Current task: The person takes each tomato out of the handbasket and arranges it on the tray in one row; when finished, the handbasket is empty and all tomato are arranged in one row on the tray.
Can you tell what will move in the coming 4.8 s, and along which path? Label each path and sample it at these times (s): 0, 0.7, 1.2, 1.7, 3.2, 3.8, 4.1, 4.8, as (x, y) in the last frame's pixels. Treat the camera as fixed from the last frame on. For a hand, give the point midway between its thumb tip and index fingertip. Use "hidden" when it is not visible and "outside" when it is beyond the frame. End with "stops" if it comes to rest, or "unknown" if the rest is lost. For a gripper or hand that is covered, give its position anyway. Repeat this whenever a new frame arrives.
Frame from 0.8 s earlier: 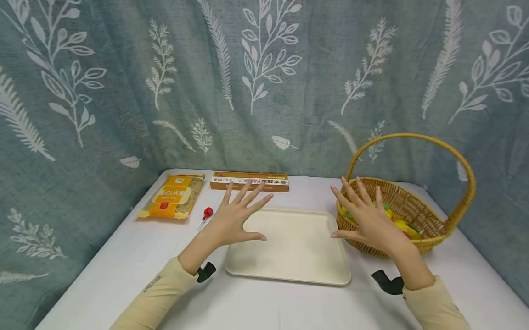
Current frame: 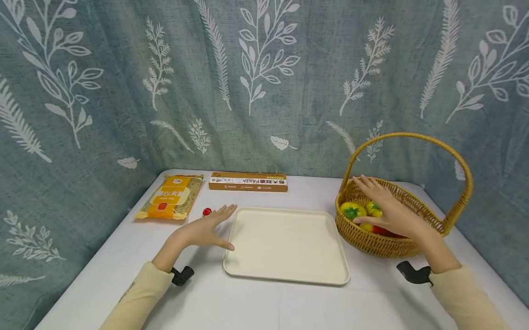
yellow-red tomato: (375, 210) (375, 210) (375, 210) (378, 211) (383, 198) (369, 197) (350, 198) (305, 205)
right hand: (357, 198) (374, 195) (379, 200) (380, 204) (387, 193) (375, 194) (359, 196) (313, 202)

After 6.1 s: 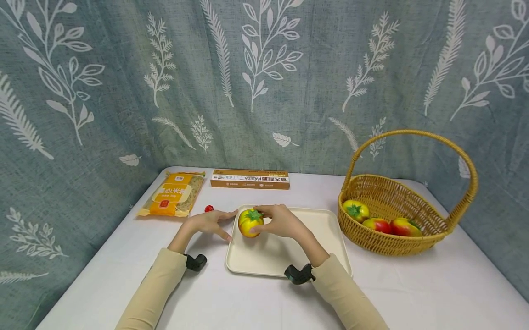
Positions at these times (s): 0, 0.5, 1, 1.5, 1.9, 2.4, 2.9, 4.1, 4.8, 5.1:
right hand: (259, 217) (256, 222) (257, 222) (257, 222) (257, 223) (258, 222) (264, 217) (313, 202) (347, 189) (352, 187)

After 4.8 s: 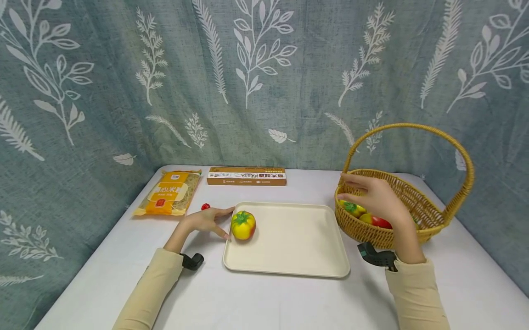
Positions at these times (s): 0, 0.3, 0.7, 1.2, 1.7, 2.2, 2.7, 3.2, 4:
yellow-red tomato: (353, 207) (353, 207) (353, 207) (353, 207) (353, 207) (351, 206) (351, 206) (352, 203) (353, 192)
right hand: (343, 186) (347, 183) (349, 186) (352, 192) (351, 193) (351, 200) (353, 202) (353, 199) (359, 187)

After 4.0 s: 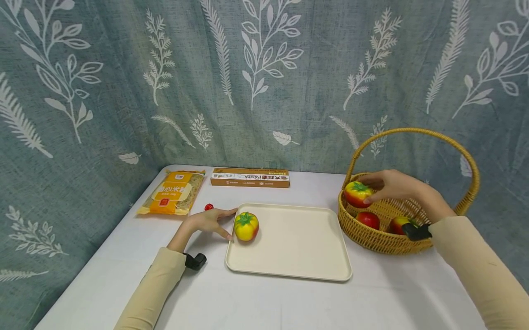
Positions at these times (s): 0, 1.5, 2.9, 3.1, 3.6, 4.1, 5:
yellow-red tomato: (358, 194) (344, 193) (294, 208) (288, 214) (277, 225) (273, 228) (272, 228)
right hand: (363, 190) (351, 190) (301, 206) (295, 211) (284, 220) stops

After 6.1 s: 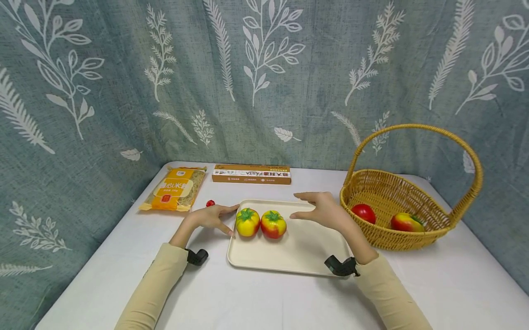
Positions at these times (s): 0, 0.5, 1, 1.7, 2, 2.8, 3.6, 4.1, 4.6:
yellow-red tomato: (363, 214) (363, 214) (363, 214) (363, 214) (363, 214) (363, 214) (367, 213) (369, 206) (371, 196)
right hand: (297, 204) (319, 189) (338, 182) (366, 187) (365, 192) (358, 203) (363, 207) (369, 197) (377, 188)

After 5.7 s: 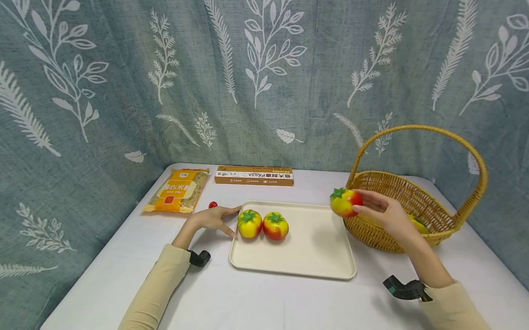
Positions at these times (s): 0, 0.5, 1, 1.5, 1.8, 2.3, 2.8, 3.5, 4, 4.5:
yellow-red tomato: (345, 203) (329, 213) (311, 224) (307, 230) (310, 232) (308, 229) (303, 228) stops
right hand: (358, 198) (340, 208) (320, 216) (315, 224) (320, 227) (318, 227) (313, 226) stops

